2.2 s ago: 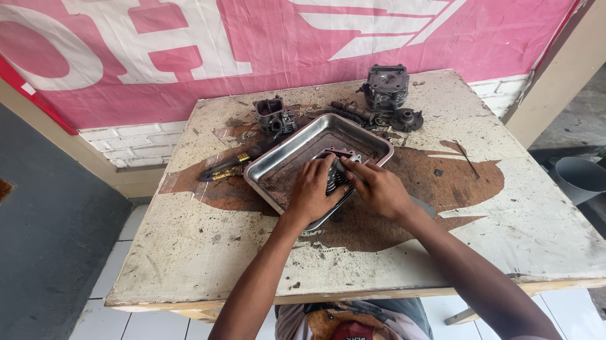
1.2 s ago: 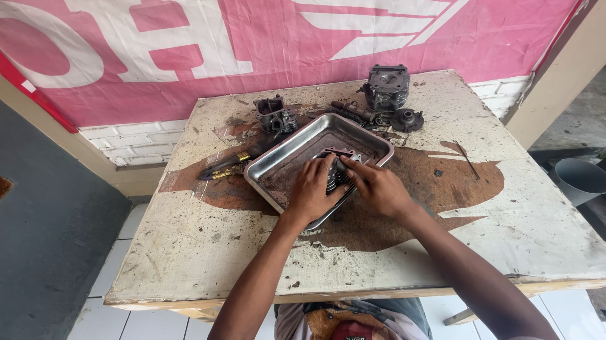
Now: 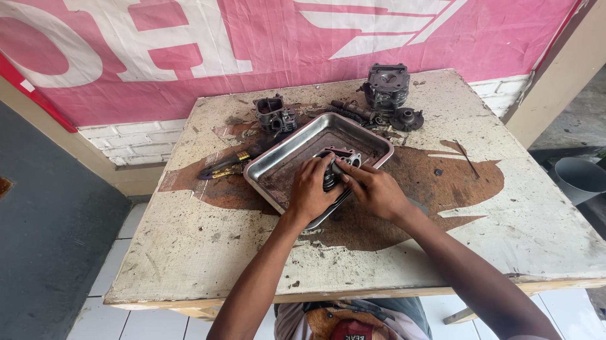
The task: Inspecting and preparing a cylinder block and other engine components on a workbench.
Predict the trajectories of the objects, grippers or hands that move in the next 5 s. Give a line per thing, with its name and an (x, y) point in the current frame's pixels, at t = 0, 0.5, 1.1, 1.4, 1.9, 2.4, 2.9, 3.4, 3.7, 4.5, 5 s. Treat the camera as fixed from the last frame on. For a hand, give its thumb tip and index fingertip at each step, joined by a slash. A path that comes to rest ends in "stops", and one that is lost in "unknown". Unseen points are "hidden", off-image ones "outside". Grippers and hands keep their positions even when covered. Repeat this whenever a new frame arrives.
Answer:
small piece of gray sandpaper: (336, 168) (339, 164) (344, 162) (346, 162) (347, 160) (345, 162) (343, 162) (342, 163) (345, 161) (341, 165) (345, 161)

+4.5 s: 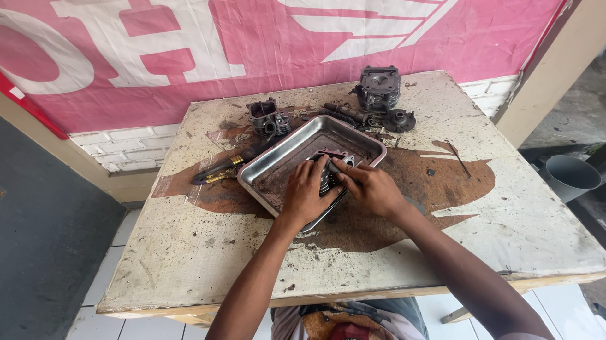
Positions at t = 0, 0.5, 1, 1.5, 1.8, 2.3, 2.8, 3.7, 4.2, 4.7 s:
small piece of gray sandpaper: (334, 167) (338, 163) (338, 165) (333, 169) (342, 162) (348, 154) (334, 166) (334, 163) (334, 168) (332, 169)
left hand: (336, 191)/(326, 158) (337, 190)/(326, 157) (337, 190)/(326, 158) (336, 190)/(326, 157) (337, 190)/(326, 157) (338, 189)/(326, 156) (336, 190)/(326, 156) (368, 219)/(352, 185) unknown
right hand: (341, 178)/(333, 161) (343, 176)/(336, 159) (343, 177)/(336, 158) (340, 181)/(332, 162) (345, 174)/(340, 155) (353, 166)/(348, 149) (342, 176)/(336, 160) (342, 175)/(334, 158) (345, 179)/(333, 160) (340, 180)/(332, 160)

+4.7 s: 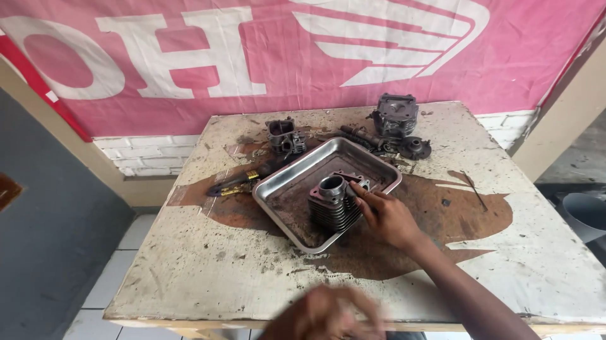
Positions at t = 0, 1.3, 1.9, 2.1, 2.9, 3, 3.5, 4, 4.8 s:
left hand: (346, 321)/(372, 328) (351, 205)/(340, 184) (351, 206)/(342, 180) stops

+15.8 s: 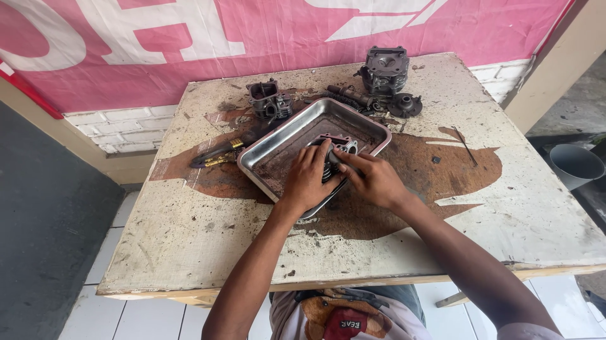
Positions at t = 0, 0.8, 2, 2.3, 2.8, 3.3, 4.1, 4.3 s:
small piece of gray sandpaper: (333, 158) (343, 150) (337, 153) (334, 157) (332, 158) (334, 157) (335, 157) (338, 153)
right hand: (341, 170)/(334, 155) (349, 160)/(344, 147) (344, 163)/(339, 152) (340, 169)/(336, 156) (340, 169)/(334, 155) (341, 168)/(335, 155) (342, 169)/(336, 154) (344, 164)/(339, 151)

